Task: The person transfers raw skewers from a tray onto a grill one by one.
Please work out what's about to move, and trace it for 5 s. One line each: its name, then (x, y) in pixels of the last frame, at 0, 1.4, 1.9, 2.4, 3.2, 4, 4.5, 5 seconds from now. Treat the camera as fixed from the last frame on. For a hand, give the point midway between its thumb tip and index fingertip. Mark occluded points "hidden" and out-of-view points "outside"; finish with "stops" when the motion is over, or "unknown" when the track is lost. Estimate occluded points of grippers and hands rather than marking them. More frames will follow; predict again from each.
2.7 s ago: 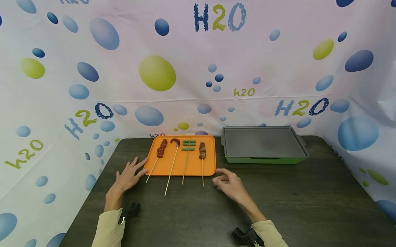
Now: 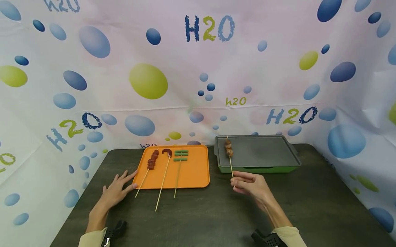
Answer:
green vegetable skewer: (180, 160) (180, 160) (180, 160) (180, 160) (179, 158) (194, 148) (214, 142) (235, 139)
right hand: (233, 177) (214, 180) (189, 187) (177, 187) (178, 188) (201, 189) (224, 180) (245, 175)

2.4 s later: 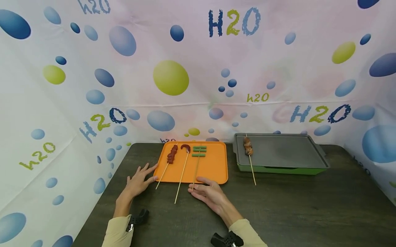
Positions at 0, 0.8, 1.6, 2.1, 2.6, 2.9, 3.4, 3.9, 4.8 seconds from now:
green vegetable skewer: (199, 156) (198, 154) (214, 145) (234, 140) (256, 138) (262, 140) (263, 145) stops
right hand: (196, 183) (197, 184) (220, 186) (244, 178) (266, 174) (271, 175) (275, 177) (275, 177) (237, 177)

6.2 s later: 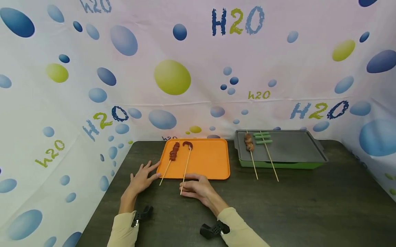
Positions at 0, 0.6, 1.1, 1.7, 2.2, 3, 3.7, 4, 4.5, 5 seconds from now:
curved octopus tentacle skewer: (187, 158) (194, 152) (207, 144) (236, 143) (266, 137) (291, 144) (289, 147) stops
right hand: (183, 181) (192, 180) (211, 178) (245, 178) (275, 173) (303, 173) (302, 174) (307, 161) (252, 166) (208, 169)

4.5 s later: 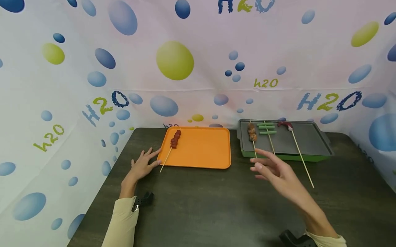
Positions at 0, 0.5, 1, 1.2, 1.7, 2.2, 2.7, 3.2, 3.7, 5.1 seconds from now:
red meat skewer: (174, 142) (174, 142) (174, 142) (174, 142) (174, 142) (179, 143) (180, 143) (186, 141) (197, 141) (256, 125)
right hand: (255, 158) (209, 160) (183, 164) (177, 165) (168, 163) (168, 162) (172, 163) (180, 165) (193, 168) (266, 163)

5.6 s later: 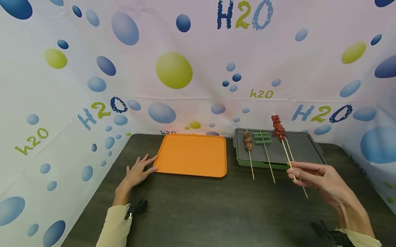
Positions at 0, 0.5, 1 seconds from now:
red meat skewer: (280, 132) (299, 138) (301, 145)
right hand: (293, 169) (311, 172) (314, 175)

